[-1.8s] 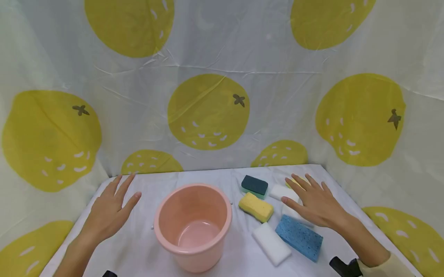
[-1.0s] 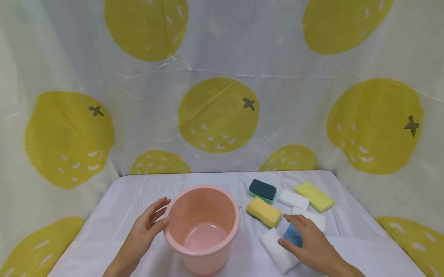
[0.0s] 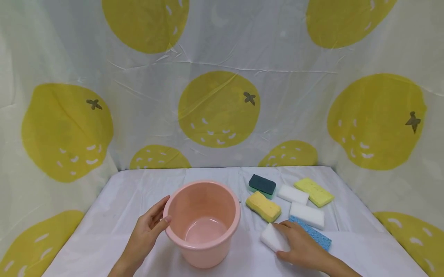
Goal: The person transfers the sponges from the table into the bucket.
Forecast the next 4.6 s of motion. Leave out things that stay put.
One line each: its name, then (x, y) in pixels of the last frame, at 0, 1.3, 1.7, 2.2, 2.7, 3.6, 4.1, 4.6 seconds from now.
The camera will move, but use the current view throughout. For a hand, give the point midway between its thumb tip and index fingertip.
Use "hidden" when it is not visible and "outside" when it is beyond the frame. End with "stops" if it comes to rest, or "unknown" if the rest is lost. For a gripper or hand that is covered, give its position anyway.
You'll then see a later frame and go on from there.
white sponge: (277, 242) (266, 199) (246, 187) (217, 191) (202, 195) (204, 233) stops
right hand: (279, 243) (266, 198) (246, 187) (219, 192) (204, 195) (217, 190) (238, 188) (254, 190)

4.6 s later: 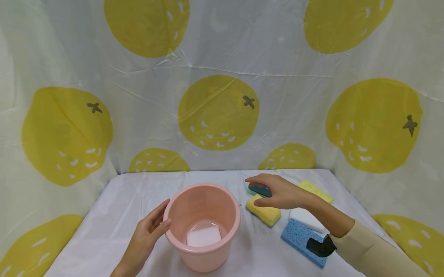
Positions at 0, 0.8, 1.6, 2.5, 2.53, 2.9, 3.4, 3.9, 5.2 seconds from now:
blue sponge: (305, 242) (305, 242) (305, 242) (304, 242) (304, 242) (305, 243) (305, 241) (303, 228) (267, 192)
right hand: (253, 193) (276, 207) (295, 222) (300, 236) (300, 237) (300, 237) (299, 234) (297, 222) (261, 190)

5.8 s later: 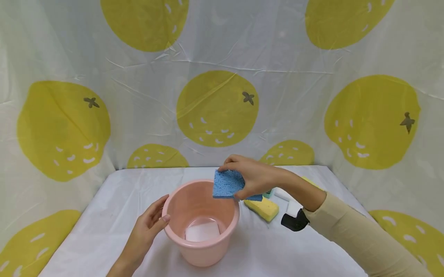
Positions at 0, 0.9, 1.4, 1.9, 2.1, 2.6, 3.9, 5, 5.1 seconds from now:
blue sponge: (237, 186) (204, 194) (202, 230) stops
right hand: (230, 185) (197, 193) (196, 193) (205, 193) (211, 192) (225, 190) (260, 191) (267, 208) (267, 209)

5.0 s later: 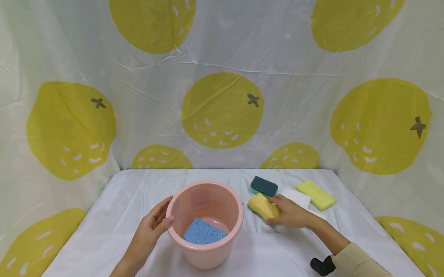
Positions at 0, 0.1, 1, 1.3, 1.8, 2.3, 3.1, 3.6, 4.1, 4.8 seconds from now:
yellow scrub sponge: (264, 209) (264, 209) (263, 204) (265, 198) (266, 189) (261, 175) (241, 174) (222, 185) (209, 193) (203, 227)
right hand: (271, 211) (271, 212) (271, 207) (273, 202) (274, 192) (269, 177) (248, 177) (229, 187) (217, 195) (213, 196)

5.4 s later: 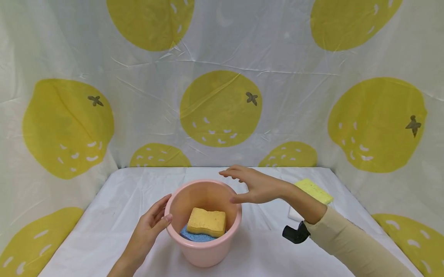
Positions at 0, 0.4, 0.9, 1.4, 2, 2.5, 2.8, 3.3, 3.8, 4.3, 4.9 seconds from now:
white sponge: (298, 214) (298, 214) (298, 214) (298, 214) (298, 214) (298, 214) (298, 214) (298, 214) (298, 214) (307, 217) (307, 217)
right hand: (229, 188) (241, 185) (257, 184) (268, 187) (284, 193) (293, 198) (298, 203) (304, 207) (306, 214) (308, 217) (309, 212)

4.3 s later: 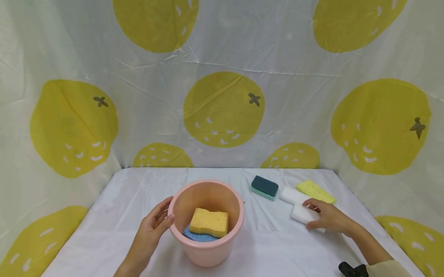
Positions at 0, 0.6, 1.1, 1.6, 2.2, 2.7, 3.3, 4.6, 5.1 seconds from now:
white sponge: (309, 216) (309, 216) (308, 207) (293, 196) (279, 186) (267, 181) (248, 178) (208, 192) (213, 212)
right hand: (310, 218) (311, 213) (311, 207) (295, 194) (280, 185) (266, 181) (248, 179) (209, 195) (214, 195)

